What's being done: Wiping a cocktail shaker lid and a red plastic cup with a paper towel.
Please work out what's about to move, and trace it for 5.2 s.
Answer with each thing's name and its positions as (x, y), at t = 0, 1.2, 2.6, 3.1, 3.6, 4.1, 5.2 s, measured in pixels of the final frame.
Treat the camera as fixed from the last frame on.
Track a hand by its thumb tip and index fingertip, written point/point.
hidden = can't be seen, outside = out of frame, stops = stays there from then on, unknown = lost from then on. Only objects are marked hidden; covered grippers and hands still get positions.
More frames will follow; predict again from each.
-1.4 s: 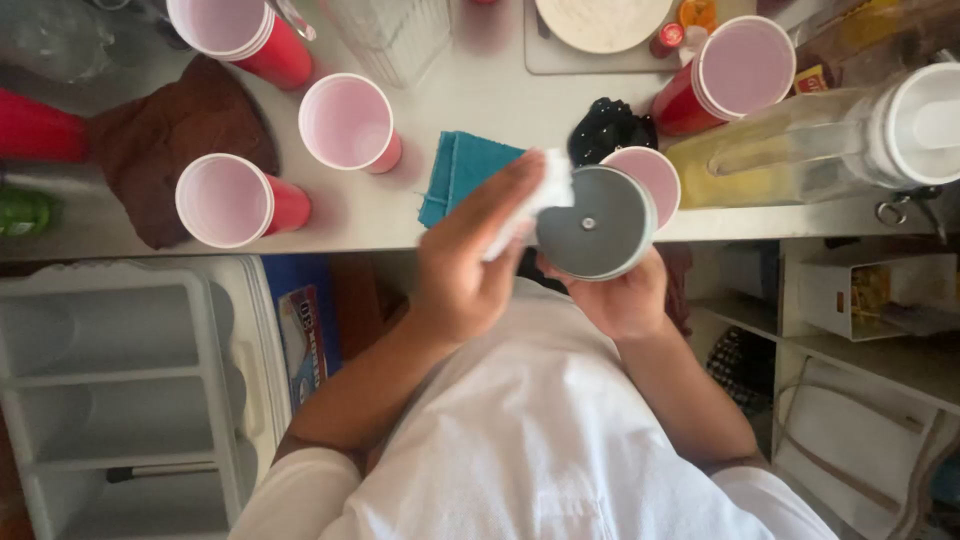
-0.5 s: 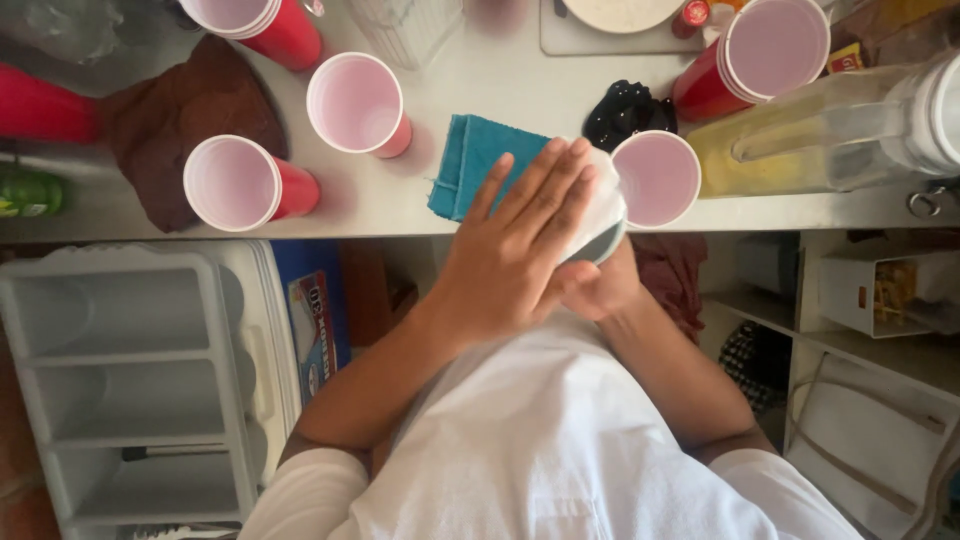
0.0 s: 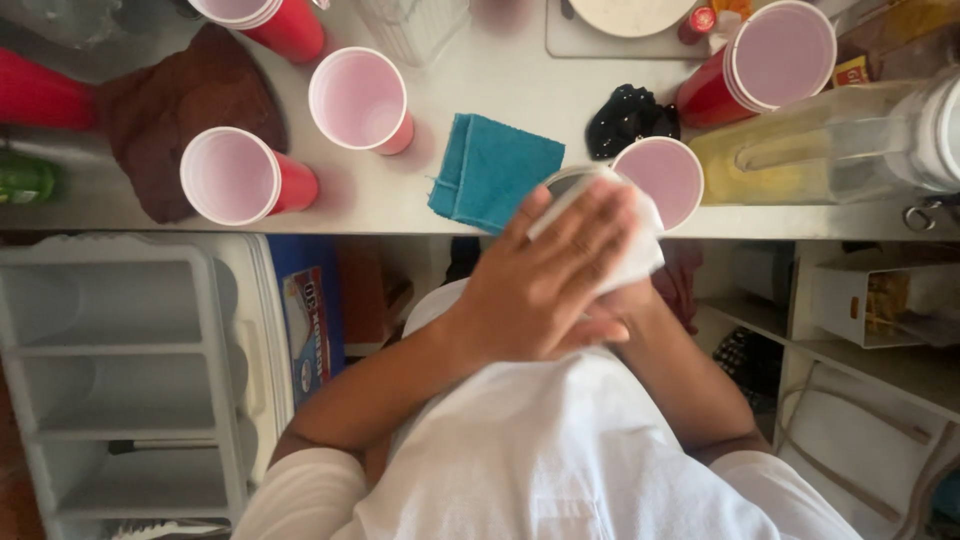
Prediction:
round metal cocktail shaker lid: (569, 185) (557, 178) (625, 196) (612, 230) (605, 202) (600, 178) (619, 250)
white paper towel: (629, 240) (631, 220) (597, 229) (588, 200) (621, 205) (612, 226) (623, 199)
left hand: (630, 328)/(630, 219) (631, 309)/(624, 199) (596, 308)/(584, 210) (600, 290)/(573, 178) (629, 301)/(615, 190) (620, 318)/(622, 218) (635, 292)/(614, 184)
right hand: (627, 204)/(577, 178) (593, 243)/(577, 168) (644, 204)/(579, 176) (558, 265)/(567, 181) (577, 240)/(570, 171) (598, 214)/(582, 165) (595, 211)/(585, 168)

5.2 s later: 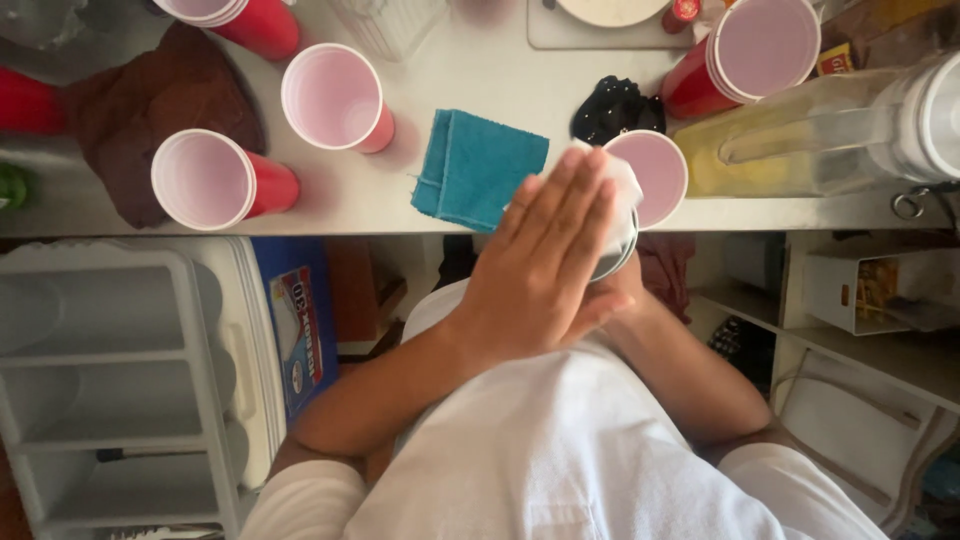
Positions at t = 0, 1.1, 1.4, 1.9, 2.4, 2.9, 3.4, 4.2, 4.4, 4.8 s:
round metal cocktail shaker lid: (612, 249) (612, 199) (591, 208) (629, 186) (633, 190) (605, 204) (504, 254) (337, 436) (281, 501) outside
white paper towel: (615, 198) (583, 243) (576, 255) (512, 236) (495, 220) (473, 256) (388, 360) outside outside outside
left hand: (629, 293)/(605, 183) (598, 275)/(588, 226) (583, 265)/(570, 235) (461, 213)/(483, 193) (494, 229)/(497, 185) (454, 252)/(482, 235) (390, 359)/(395, 333) outside outside outside
right hand: (587, 210)/(576, 166) (578, 233)/(598, 201) (560, 253)/(585, 216) (630, 206)/(622, 174) (634, 211)/(625, 170) (610, 229)/(576, 221) (464, 314)/(438, 272) (255, 526)/(266, 486) outside outside

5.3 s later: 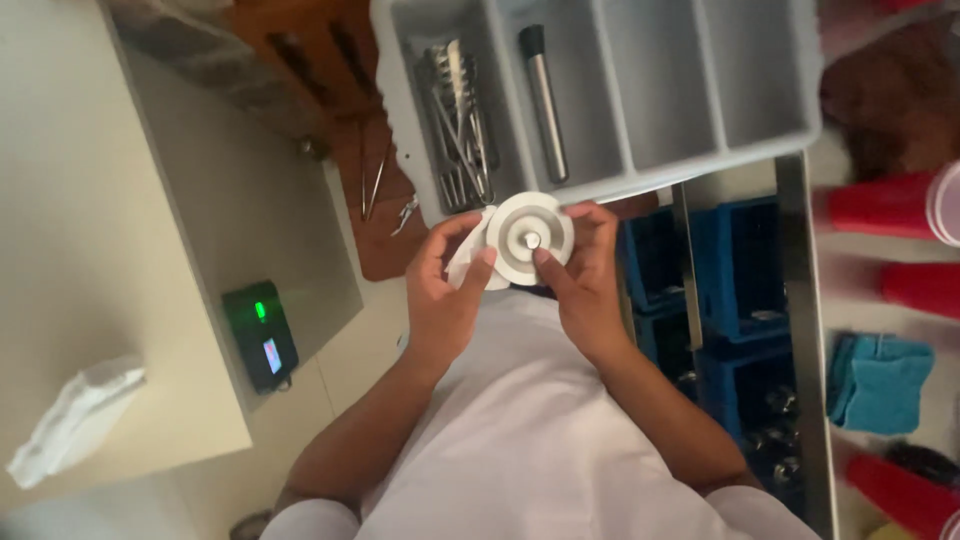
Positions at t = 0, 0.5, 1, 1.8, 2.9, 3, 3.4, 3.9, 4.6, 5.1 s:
round metal cocktail shaker lid: (530, 239) (547, 177) (560, 167) (607, 102) stops
white paper towel: (474, 255) (498, 201) (523, 191) (545, 184) (659, 272) (674, 291) (783, 390) outside outside outside
red plastic cup: (907, 495) (907, 495) (907, 495) (907, 495) (907, 495) (907, 495) (907, 495) (907, 495) (832, 463) (829, 470)
left hand: (492, 251)/(479, 219) (506, 195)/(490, 171) (532, 178)/(519, 157) (555, 173)/(547, 157) (677, 269)/(675, 245) (694, 289)/(690, 268) (805, 396)/(801, 368) outside outside outside
right hand: (537, 253)/(568, 212) (574, 167)/(589, 130) (602, 152)/(605, 121) (659, 126)/(686, 92) (712, 290)/(744, 265) (738, 313)/(770, 292) (859, 406)/(901, 392) outside outside outside

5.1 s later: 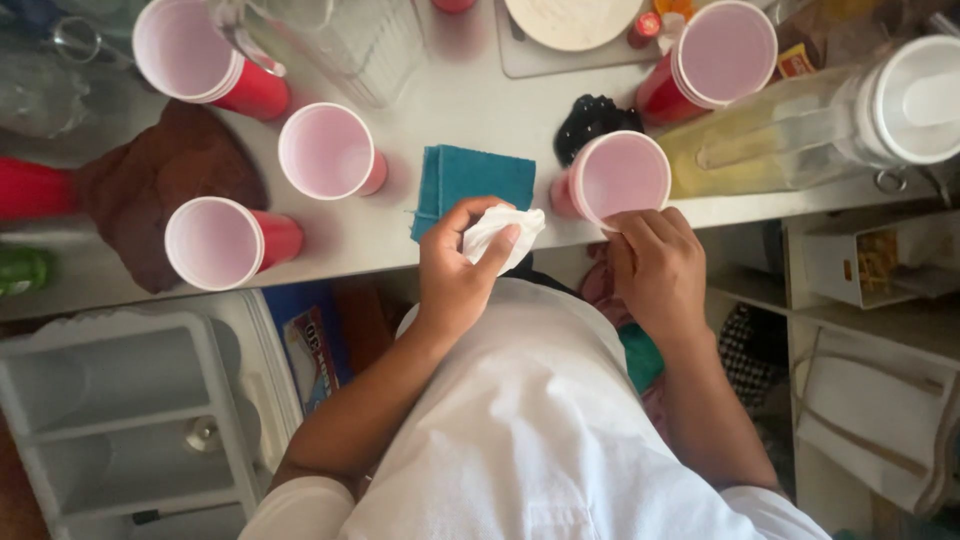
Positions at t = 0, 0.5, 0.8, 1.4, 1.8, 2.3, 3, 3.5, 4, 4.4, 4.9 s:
white paper towel: (504, 235) (501, 230) (499, 223) (459, 179) (449, 185) (469, 181) (501, 203) (475, 199) (430, 190) (467, 204) (462, 203)
red plastic cup: (615, 180) (628, 181) (657, 189) (552, 189) (539, 184) (524, 189) (541, 166) (552, 171) (517, 194) (525, 185) (517, 190)
left hand: (514, 228)/(507, 211) (513, 225)/(509, 212) (500, 210)/(499, 196) (459, 191)/(461, 171) (457, 208)/(449, 149) (522, 274)/(484, 167) (531, 307)/(531, 210) (495, 310)/(462, 164) (485, 303)/(417, 153) (523, 309)/(473, 197) (505, 310)/(451, 175)
right hand: (614, 235)/(611, 224) (601, 217)/(626, 221) (620, 223)/(655, 231) (537, 235)/(604, 181) (501, 221)/(598, 139) (535, 162)/(519, 112) (584, 156)/(518, 142) (592, 169)/(534, 135) (547, 204)/(525, 145) (536, 187)/(545, 126) (561, 181)/(537, 136)

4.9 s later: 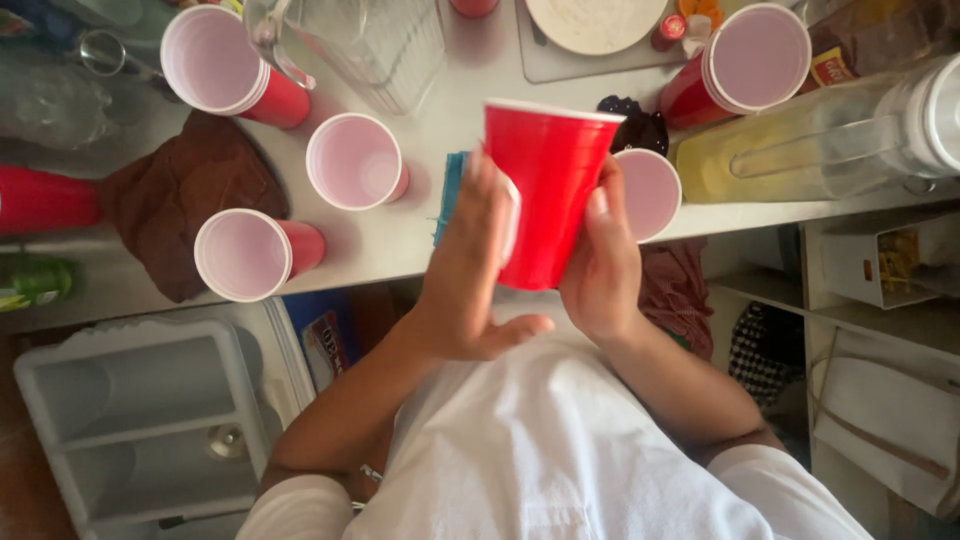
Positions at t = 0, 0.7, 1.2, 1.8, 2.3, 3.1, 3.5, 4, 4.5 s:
white paper towel: (509, 216) (543, 219) (508, 200) (520, 187) (512, 194) (464, 228) (501, 237) (484, 237) (493, 229)
red plastic cup: (545, 193) (578, 187) (558, 179) (564, 174) (557, 152) (525, 210) (541, 202) (523, 210) (533, 223)
left hand: (550, 321)/(499, 188) (585, 352)/(573, 259) (566, 316)/(506, 191) (573, 308)/(547, 188) (574, 327)/(544, 207) (531, 334)/(450, 204) (556, 336)/(491, 228) (546, 337)/(476, 222) (559, 329)/(507, 236)
right hand: (608, 191)/(580, 145) (605, 231)/(587, 194) (591, 211)/(560, 132) (578, 216)/(552, 149) (571, 216)/(581, 125) (534, 260)/(536, 173) (544, 245)/(568, 164) (583, 206)/(567, 151) (555, 222)/(559, 173)

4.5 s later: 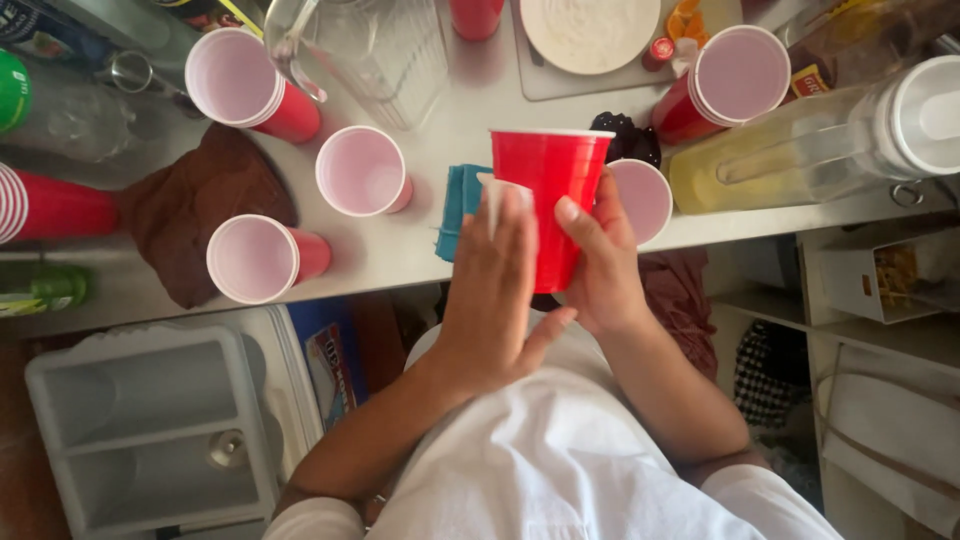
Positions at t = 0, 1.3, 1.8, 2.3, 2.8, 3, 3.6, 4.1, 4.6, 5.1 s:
white paper towel: (507, 207) (514, 232) (529, 269) (505, 246) (530, 273) (510, 268) (539, 285) (516, 281) (557, 294) (524, 304)
red plastic cup: (546, 207) (521, 191) (537, 194) (538, 199) (532, 196) (554, 198) (551, 193) (576, 207) (574, 211) (602, 271)
left hand: (572, 310)/(522, 212) (532, 283)/(533, 228) (528, 302)/(553, 261) (512, 284)/(525, 238) (538, 310)/(561, 271) (523, 302)/(538, 264) (547, 320)/(569, 282) (534, 319)/(546, 280) (569, 332)/(591, 289) (527, 341)/(495, 261)
right hand: (568, 203)/(571, 159) (570, 177)/(497, 183) (597, 175)/(517, 173) (590, 186)/(522, 178) (581, 192)/(505, 197) (609, 183)/(531, 177) (605, 180)/(520, 186) (629, 193)/(551, 183) (620, 209)/(548, 207) (601, 320)/(609, 241)

